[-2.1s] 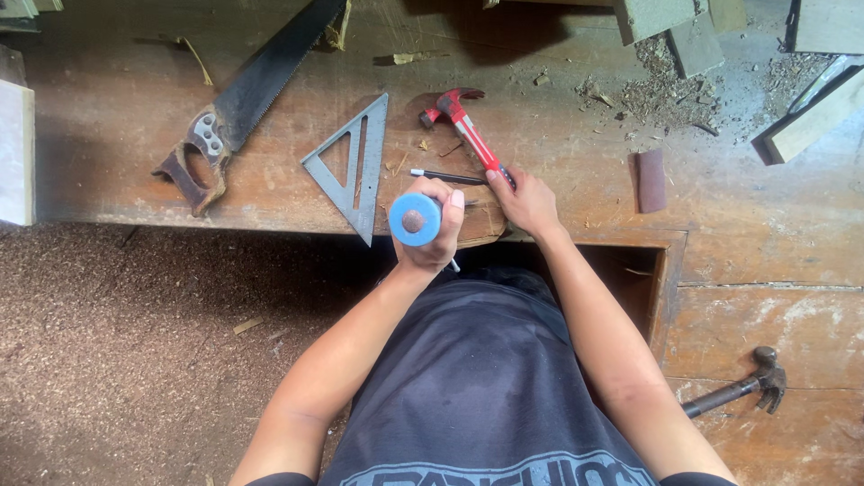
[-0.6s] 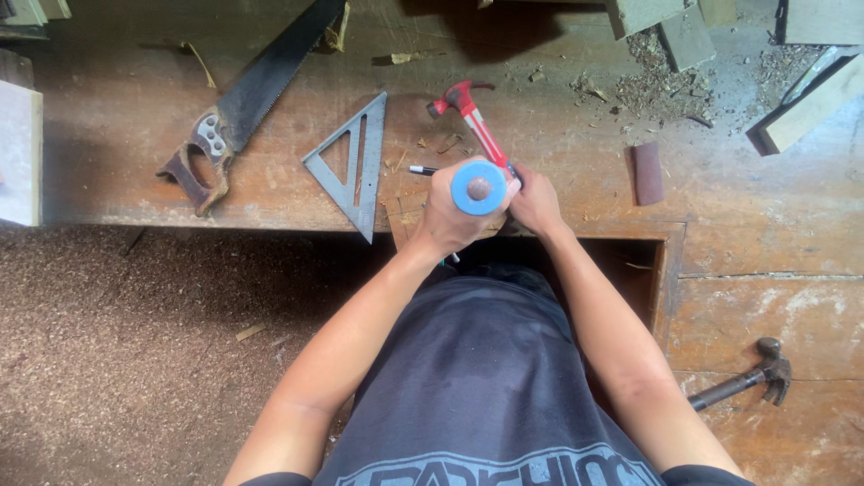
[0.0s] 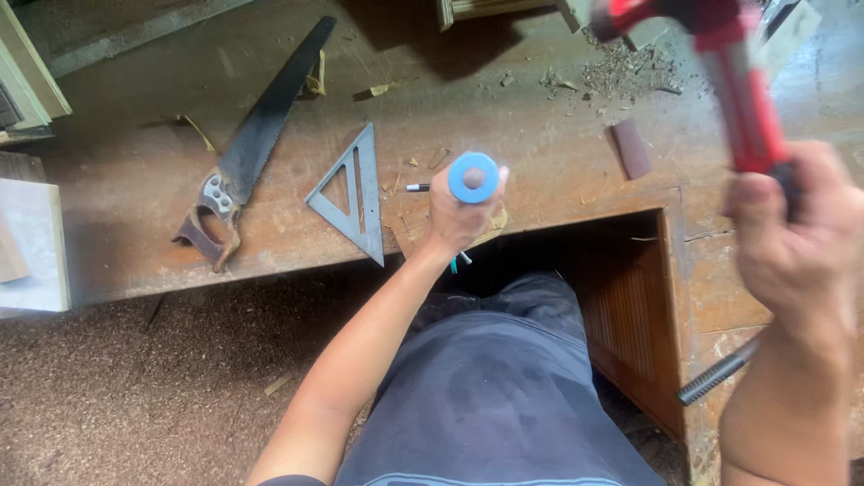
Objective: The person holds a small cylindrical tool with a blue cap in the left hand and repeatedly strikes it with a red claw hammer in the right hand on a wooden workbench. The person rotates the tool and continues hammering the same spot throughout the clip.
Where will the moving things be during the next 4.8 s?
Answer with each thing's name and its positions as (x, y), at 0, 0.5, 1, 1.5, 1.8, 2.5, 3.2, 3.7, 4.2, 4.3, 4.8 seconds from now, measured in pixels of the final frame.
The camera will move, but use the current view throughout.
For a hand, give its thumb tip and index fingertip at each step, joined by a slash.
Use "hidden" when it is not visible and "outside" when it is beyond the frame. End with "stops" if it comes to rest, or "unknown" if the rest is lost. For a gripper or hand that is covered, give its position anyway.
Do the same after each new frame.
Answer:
red claw hammer: (740, 94) (648, 125) (611, 157) (717, 113) (669, 136) (759, 131) (714, 107) (604, 185) (617, 153) (682, 130) (675, 141)
chisel with blue cap and black grip: (471, 181) (477, 165) (493, 171) (503, 172) (501, 169) (503, 175) (494, 170) (492, 174) (497, 167) (505, 171) (503, 171)
left hand: (505, 172)/(485, 188) (511, 162)/(495, 179) (527, 166)/(514, 174) (533, 169)/(516, 181) (532, 168)/(519, 176) (533, 171)/(523, 173) (528, 167)/(514, 176) (526, 173)/(521, 165) stops
right hand: (747, 183)/(751, 186) (680, 196)/(689, 175) (678, 209)/(707, 193) (731, 192)/(753, 188) (723, 204)/(747, 193) (745, 197)/(782, 196) (722, 179)/(747, 185) (668, 220)/(705, 211) (675, 209)/(715, 209) (721, 200)/(754, 206) (710, 205)/(739, 201)

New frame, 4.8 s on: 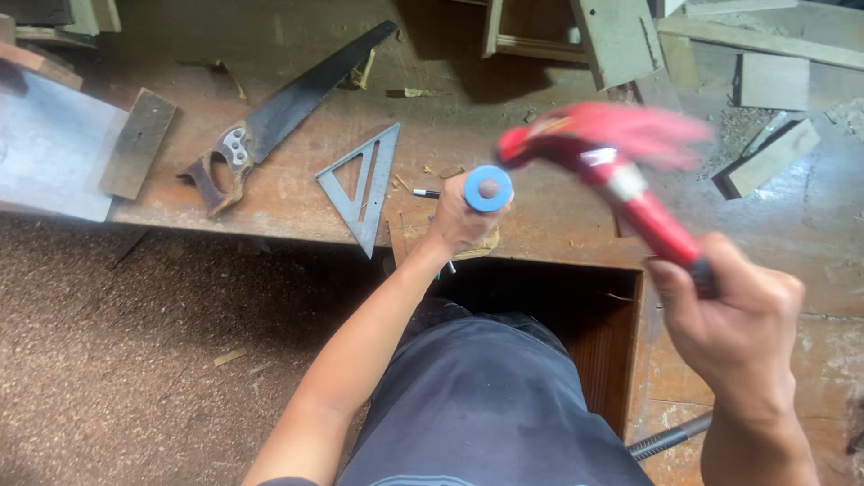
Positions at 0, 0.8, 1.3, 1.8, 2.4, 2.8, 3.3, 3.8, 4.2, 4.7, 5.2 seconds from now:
red claw hammer: (633, 197) (628, 192) (621, 195) (617, 192) (605, 192) (607, 193) (605, 193) (607, 193) (607, 195) (597, 197) (593, 195)
chisel with blue cap and black grip: (486, 192) (482, 185) (430, 178) (439, 179) (449, 183) (493, 186) (498, 176) (460, 177) (456, 177) (446, 180) (492, 187)
left hand: (508, 204)/(506, 196) (511, 204)/(485, 204) (469, 189)/(457, 197) (482, 187)/(470, 196) (488, 195)/(475, 203) (520, 198)/(505, 204) (521, 191)/(508, 197) (491, 187)/(474, 199) (489, 187)/(474, 199) (477, 188)/(464, 201) (509, 197)/(497, 201)
right hand: (650, 261)/(676, 264) (626, 249)/(634, 262) (618, 252)/(620, 268) (618, 248)/(619, 265) (610, 246)/(616, 265) (610, 246)/(615, 265) (613, 246)/(618, 265) (613, 246)/(619, 260) (614, 249)/(620, 258) (608, 249)/(622, 267) (605, 248)/(617, 262)

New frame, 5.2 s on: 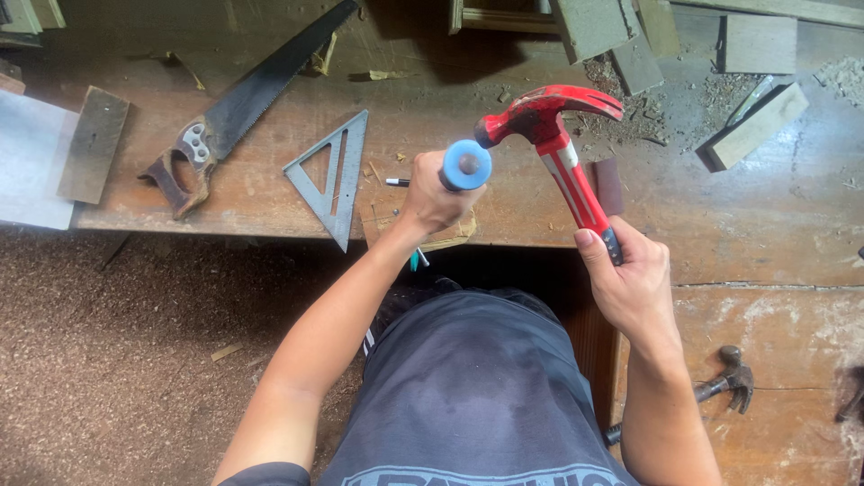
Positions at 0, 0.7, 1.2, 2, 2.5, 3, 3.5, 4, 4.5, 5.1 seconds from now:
red claw hammer: (566, 173) (574, 174) (567, 173) (563, 172) (564, 171) (566, 171) (563, 166) (639, 161) (555, 182) (679, 155)
chisel with blue cap and black grip: (464, 169) (451, 161) (447, 163) (448, 162) (451, 160) (456, 163) (458, 155) (461, 161) (462, 158) (458, 152)
left hand: (483, 179)/(470, 183) (480, 168)/(463, 184) (479, 169)/(461, 183) (479, 169)/(462, 183) (479, 165)/(464, 178) (483, 170)/(471, 178) (484, 165)/(472, 171) (487, 171)/(474, 180) (486, 169)/(480, 168) (483, 164)/(468, 174)
right hand: (578, 228)/(593, 242) (587, 231)/(598, 242) (582, 228)/(594, 239) (580, 227)/(592, 240) (580, 225)/(593, 240) (579, 222)/(593, 236) (581, 224)/(593, 234) (604, 226)/(615, 231) (591, 238)/(617, 238) (662, 226)/(662, 233)

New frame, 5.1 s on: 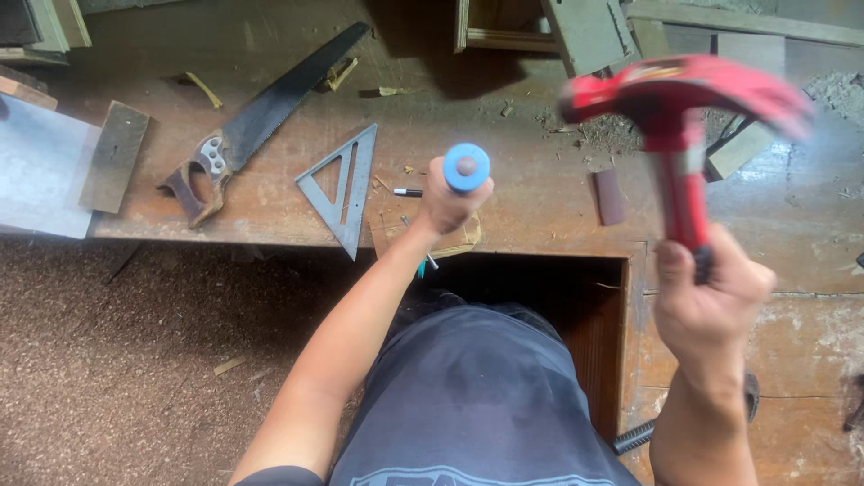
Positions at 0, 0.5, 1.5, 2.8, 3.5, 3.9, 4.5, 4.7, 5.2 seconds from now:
red claw hammer: (679, 173) (582, 177) (613, 194) (699, 165) (617, 168) (677, 190) (685, 138) (596, 166) (646, 177)
right hand: (664, 241)/(665, 248) (623, 243)/(657, 251) (622, 251)/(646, 265) (656, 242)/(649, 245) (619, 234)/(648, 239) (691, 263)/(714, 278) (638, 216)/(682, 218) (659, 255)/(699, 257) (667, 251)/(714, 253)

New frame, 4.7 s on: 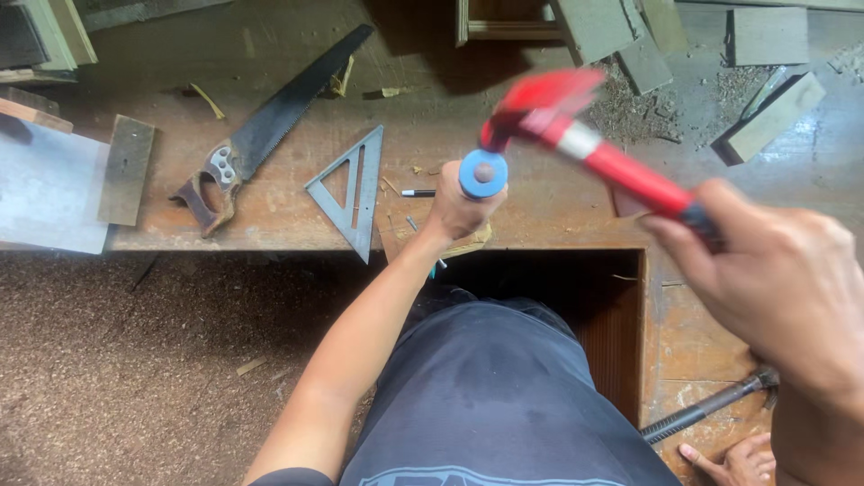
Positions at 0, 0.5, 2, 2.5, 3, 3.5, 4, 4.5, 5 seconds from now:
red claw hammer: (601, 155) (652, 163) (581, 190) (551, 203) (615, 191) (666, 185) (674, 188) (673, 186) (684, 190)
chisel with blue cap and black grip: (481, 177) (477, 172) (407, 156) (434, 131) (542, 118) (571, 137) (587, 162) (581, 165) (577, 165)
left hand: (503, 183)/(492, 187) (503, 184)/(493, 188) (446, 162)/(437, 169) (442, 146)/(455, 139) (555, 135)/(549, 110) (595, 153)/(584, 120) (609, 184)/(596, 162) (610, 185)/(612, 171) (604, 184)/(609, 165)
right hand: (671, 241)/(712, 240) (678, 236)/(727, 235) (578, 252)/(579, 263) (541, 258)/(543, 275) (605, 244)/(597, 264) (649, 236)/(635, 256) (659, 237)/(645, 258) stops

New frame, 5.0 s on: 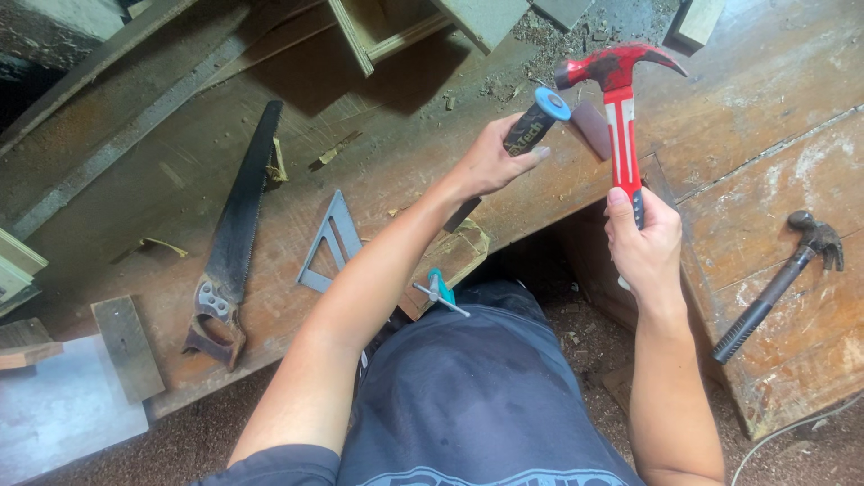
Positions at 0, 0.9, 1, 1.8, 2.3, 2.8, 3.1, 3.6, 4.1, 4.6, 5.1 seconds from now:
red claw hammer: (621, 134) (622, 140) (623, 144) (689, 119) (647, 135) (729, 110) (683, 122) (703, 120) (642, 143) (692, 128) (694, 125)
left hand: (548, 154)/(546, 128) (546, 163)/(545, 136) (544, 159)/(537, 141) (544, 163)/(548, 132) (539, 159)/(543, 127) (541, 168)/(547, 139) (543, 168)/(549, 140) (539, 168)/(548, 140) (535, 168)/(542, 141) (536, 169)/(539, 147) (537, 170)/(538, 152)
right hand: (615, 190)/(611, 214) (616, 199)/(612, 222) (619, 200)/(614, 222) (689, 170)/(676, 202) (668, 184)/(674, 202) (720, 166)/(703, 203) (682, 174)/(680, 205) (694, 169)/(684, 207) (654, 190)/(658, 213) (674, 179)/(664, 208) (679, 174)/(664, 209)

